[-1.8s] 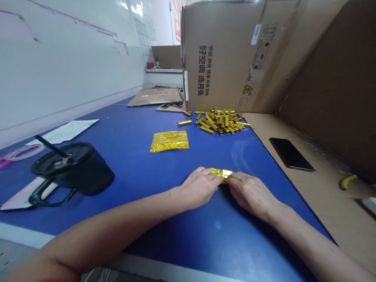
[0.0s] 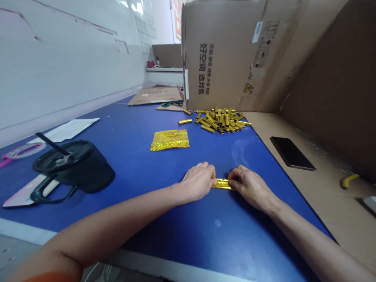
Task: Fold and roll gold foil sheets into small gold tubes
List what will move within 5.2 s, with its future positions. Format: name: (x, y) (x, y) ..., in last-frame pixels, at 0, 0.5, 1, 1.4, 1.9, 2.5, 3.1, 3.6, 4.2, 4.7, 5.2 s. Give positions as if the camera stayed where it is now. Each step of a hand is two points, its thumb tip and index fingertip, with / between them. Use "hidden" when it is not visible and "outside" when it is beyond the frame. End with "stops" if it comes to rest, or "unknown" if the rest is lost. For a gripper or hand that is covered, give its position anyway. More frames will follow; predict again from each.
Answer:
small folded gold foil sheet: (222, 184) (221, 184) (222, 193) (221, 199) (222, 201) (222, 196) (221, 191) (221, 189) (223, 187) (224, 187) (225, 185)
left hand: (215, 181)/(213, 179) (215, 181)/(214, 182) (226, 181)/(221, 187) (224, 189)/(221, 193) (223, 193)/(221, 195) (226, 194)/(220, 196) (229, 180)/(225, 194) (229, 184)/(221, 191) (228, 187)/(227, 191) (232, 199)/(234, 195) (227, 188)/(223, 196)
right hand: (233, 180)/(230, 183) (233, 179)/(230, 182) (232, 180)/(234, 186) (228, 182)/(231, 187) (227, 185)/(231, 190) (227, 181)/(230, 187) (230, 181)/(228, 186) (227, 181)/(224, 184) (230, 175)/(231, 184) stops

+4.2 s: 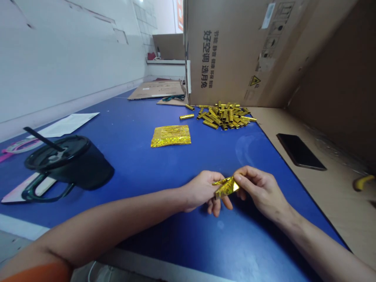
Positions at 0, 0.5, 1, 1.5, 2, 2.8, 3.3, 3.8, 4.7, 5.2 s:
small folded gold foil sheet: (226, 187) (228, 187) (228, 185) (227, 177) (224, 177) (221, 181) (219, 181) (220, 181) (221, 176) (220, 164)
left hand: (232, 187)/(230, 192) (237, 200)/(238, 196) (230, 188)/(226, 196) (219, 176)/(223, 180) (215, 175)/(220, 174) (215, 183)/(215, 180) (216, 202)/(221, 186) (220, 212)/(220, 184) (216, 208)/(219, 174) (211, 185)/(216, 157)
right hand: (234, 175)/(235, 184) (235, 174)/(237, 182) (235, 173)/(236, 183) (237, 174)/(234, 179) (235, 181)/(227, 179) (232, 186)/(229, 189) (232, 190)/(231, 191) (231, 191)/(230, 191) (223, 212)/(224, 180) (224, 195)/(221, 176)

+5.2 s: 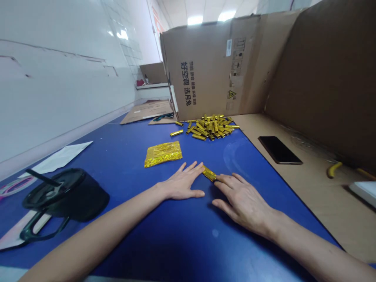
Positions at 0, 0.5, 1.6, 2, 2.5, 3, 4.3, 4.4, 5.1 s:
small folded gold foil sheet: (209, 174) (209, 175) (219, 188) (219, 179) (209, 183) (220, 177) (212, 185) (213, 185) (208, 185)
left hand: (204, 196)/(206, 168) (205, 191)/(206, 167) (215, 232)/(216, 186) (223, 221)/(211, 181) (223, 237)/(209, 194) (232, 254)/(226, 204) (204, 186)/(209, 183) (204, 185)/(209, 183) (204, 190)/(207, 190)
right hand: (215, 203)/(212, 185) (212, 213)/(212, 183) (223, 191)/(222, 175) (214, 211)/(208, 181) (217, 203)/(214, 178) (215, 210)/(208, 187) (222, 190)/(218, 194) (222, 189)/(219, 194) (217, 204)/(208, 190)

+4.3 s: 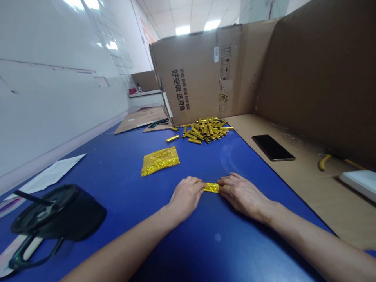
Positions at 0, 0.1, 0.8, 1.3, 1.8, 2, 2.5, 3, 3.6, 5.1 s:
small folded gold foil sheet: (211, 188) (212, 188) (207, 188) (209, 185) (209, 184) (209, 185) (215, 183) (220, 179) (212, 182) (217, 185)
left hand: (203, 190)/(208, 187) (203, 189)/(208, 187) (203, 194)/(207, 194) (209, 199)/(209, 186) (210, 208)/(206, 178) (212, 209)/(208, 179) (222, 220)/(219, 191) (232, 244)/(227, 199) (212, 203)/(209, 181) (235, 244)/(224, 197)
right hand: (222, 192)/(218, 196) (222, 191)/(219, 196) (217, 207)/(207, 193) (213, 216)/(210, 188) (212, 244)/(206, 198) (211, 239)/(206, 197) (219, 196)/(216, 183) (217, 208)/(209, 189) (218, 199)/(215, 183) (222, 189)/(219, 181)

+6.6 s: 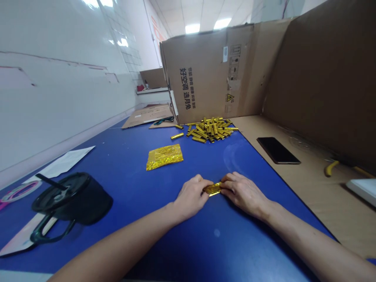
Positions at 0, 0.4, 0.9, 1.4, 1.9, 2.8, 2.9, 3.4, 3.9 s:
small folded gold foil sheet: (213, 189) (212, 190) (214, 185) (216, 198) (216, 206) (212, 202) (212, 203) (214, 206) (215, 200)
left hand: (208, 191)/(216, 187) (208, 186)/(211, 183) (212, 181)/(211, 183) (215, 186)/(211, 189) (216, 189)/(211, 196) (210, 183)/(208, 191) (211, 184)/(209, 192) (213, 186)/(210, 194) (217, 188)/(212, 194)
right hand: (223, 190)/(220, 191) (219, 195)/(216, 190) (222, 185)/(230, 198) (217, 193)/(227, 205) (216, 197)/(225, 209) (215, 200)/(222, 210) (216, 200)/(222, 211) (213, 198)/(221, 209) (215, 194)/(216, 207)

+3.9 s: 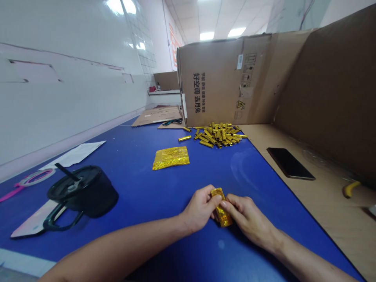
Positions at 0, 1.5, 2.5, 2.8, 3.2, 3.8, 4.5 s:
small folded gold foil sheet: (222, 208) (220, 217) (220, 187) (221, 185) (223, 183) (221, 184) (225, 184)
left hand: (225, 197)/(218, 202) (231, 225)/(227, 220) (215, 183)/(208, 186) (213, 181)/(209, 186) (217, 186)/(212, 193) (215, 182)/(212, 188) (223, 194)/(221, 201)
right hand: (222, 202)/(221, 216) (223, 203)/(233, 216) (226, 197)/(232, 207) (228, 192)/(234, 203) (235, 183)/(237, 196) (229, 189)/(235, 202) (241, 193)/(233, 206)

